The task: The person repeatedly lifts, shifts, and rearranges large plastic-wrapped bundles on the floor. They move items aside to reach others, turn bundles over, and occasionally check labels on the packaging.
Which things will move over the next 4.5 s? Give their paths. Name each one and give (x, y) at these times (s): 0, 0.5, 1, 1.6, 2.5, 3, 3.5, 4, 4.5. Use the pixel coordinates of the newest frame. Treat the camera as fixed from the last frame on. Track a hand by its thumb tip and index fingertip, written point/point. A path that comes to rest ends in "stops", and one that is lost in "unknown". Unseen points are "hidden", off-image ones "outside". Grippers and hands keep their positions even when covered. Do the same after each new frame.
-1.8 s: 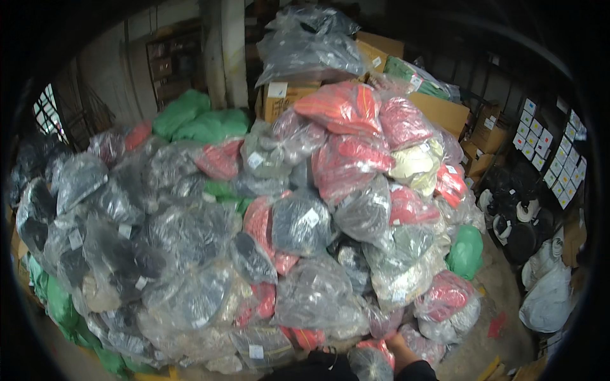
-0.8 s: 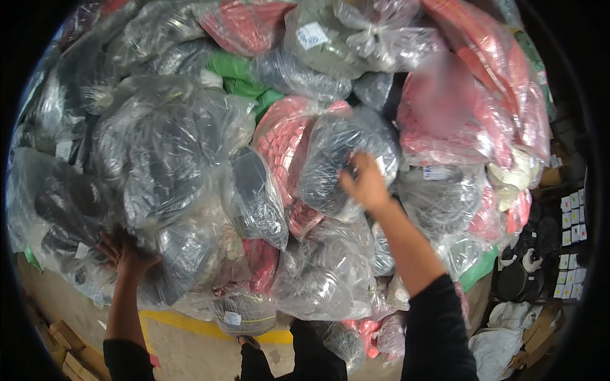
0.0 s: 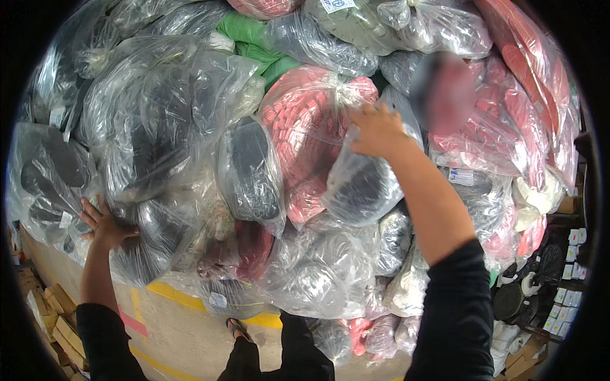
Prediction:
clear bag of red patterned items: (307, 133) (309, 134) (310, 134) (305, 157) outside (243, 377) outside (382, 366) (375, 340)
left hand: (131, 236)/(95, 196) (138, 240)/(96, 198) (135, 242)/(93, 200) (144, 225)/(101, 188) (149, 216)/(112, 183) (223, 327)/(232, 325) (272, 338)/(278, 341) (349, 379)/(339, 376) (203, 338)/(198, 329)
right hand: (355, 149)/(356, 121) (345, 103)/(362, 96) (315, 75)/(337, 77) (346, 146)/(351, 157) outside outside outside (424, 376)/(423, 378) (399, 359)/(405, 358)

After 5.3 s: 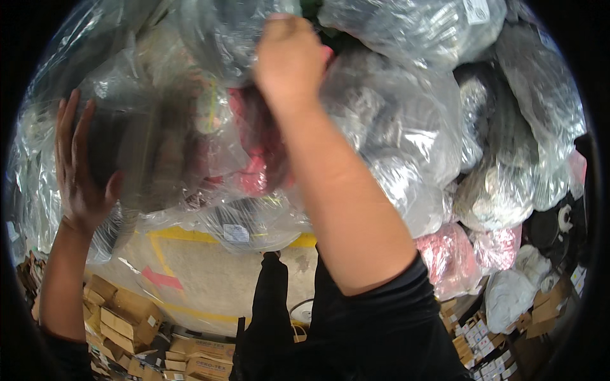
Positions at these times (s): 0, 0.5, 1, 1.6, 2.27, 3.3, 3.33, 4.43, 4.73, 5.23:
left hand: (121, 165)/(90, 99) (120, 176)/(91, 105) (114, 181)/(84, 113) (114, 179)/(78, 111) (114, 181)/(80, 112) (112, 180)/(76, 108) (111, 181)/(75, 108) unknown

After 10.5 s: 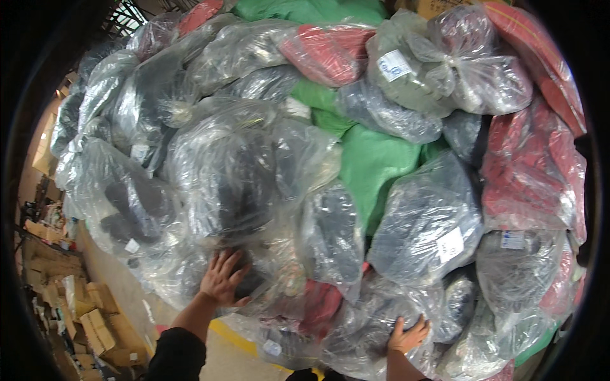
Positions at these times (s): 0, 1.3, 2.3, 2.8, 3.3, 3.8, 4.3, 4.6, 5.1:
left hand: (249, 299)/(248, 266) (248, 296)/(245, 262) (248, 295)/(245, 262) (248, 294)/(244, 261) (248, 295)/(245, 261) (249, 293)/(247, 260) (246, 281)/(248, 256) (245, 279)/(248, 255) (252, 284)/(250, 257)

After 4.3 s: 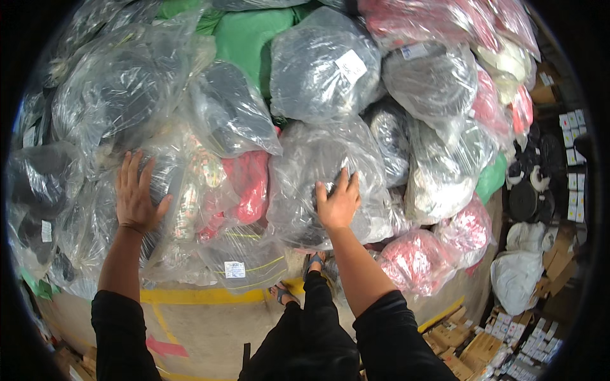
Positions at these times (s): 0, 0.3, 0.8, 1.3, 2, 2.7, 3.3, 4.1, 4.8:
right hand: (321, 183)/(348, 168) (321, 183)/(347, 169) (325, 184)/(348, 170) (329, 182)/(350, 169) (332, 180)/(349, 168) (333, 181)/(349, 169) (333, 183)/(349, 171) (324, 192)/(341, 178) (323, 193)/(341, 177)

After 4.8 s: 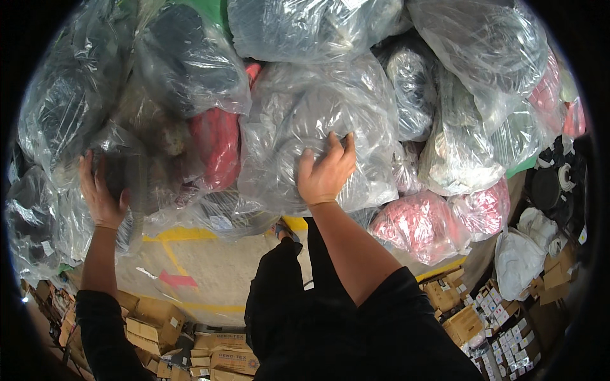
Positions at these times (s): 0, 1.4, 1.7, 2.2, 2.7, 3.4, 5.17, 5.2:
left hand: (126, 184)/(100, 155) (128, 187)/(101, 155) (126, 189)/(98, 155) (123, 193)/(94, 157) (122, 199)/(91, 162) (118, 201)/(91, 164) (115, 209)/(81, 175) (114, 210)/(80, 176)
right hand: (309, 153)/(335, 134) (313, 154)/(339, 134) (313, 156)/(338, 136) (317, 161)/(337, 141) (318, 162)/(338, 142) stops

